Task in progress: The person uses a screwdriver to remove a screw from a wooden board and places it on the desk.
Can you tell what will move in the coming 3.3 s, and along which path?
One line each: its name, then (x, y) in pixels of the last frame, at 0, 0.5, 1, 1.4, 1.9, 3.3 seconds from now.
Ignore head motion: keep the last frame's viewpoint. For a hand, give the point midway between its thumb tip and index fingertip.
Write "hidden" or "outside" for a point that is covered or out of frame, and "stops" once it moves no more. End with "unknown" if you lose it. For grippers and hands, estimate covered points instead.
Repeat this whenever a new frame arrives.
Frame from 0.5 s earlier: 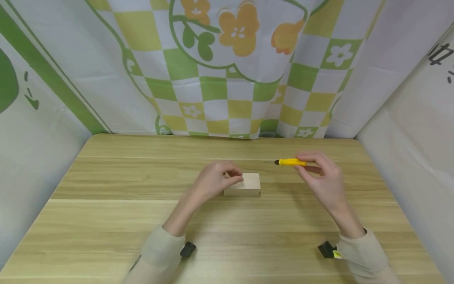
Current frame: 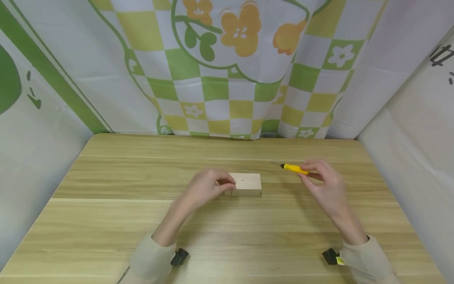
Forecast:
yellow-handled screwdriver: (292, 168) (292, 177) (292, 181) (292, 185) (291, 191) (285, 191)
small metal screw: hidden (225, 202) (225, 208) (220, 211) (222, 213) (226, 213)
left hand: (229, 186) (222, 196) (221, 201) (219, 202) (221, 204) (222, 204)
right hand: (292, 172) (292, 182) (291, 187) (287, 188) (285, 193) (275, 194)

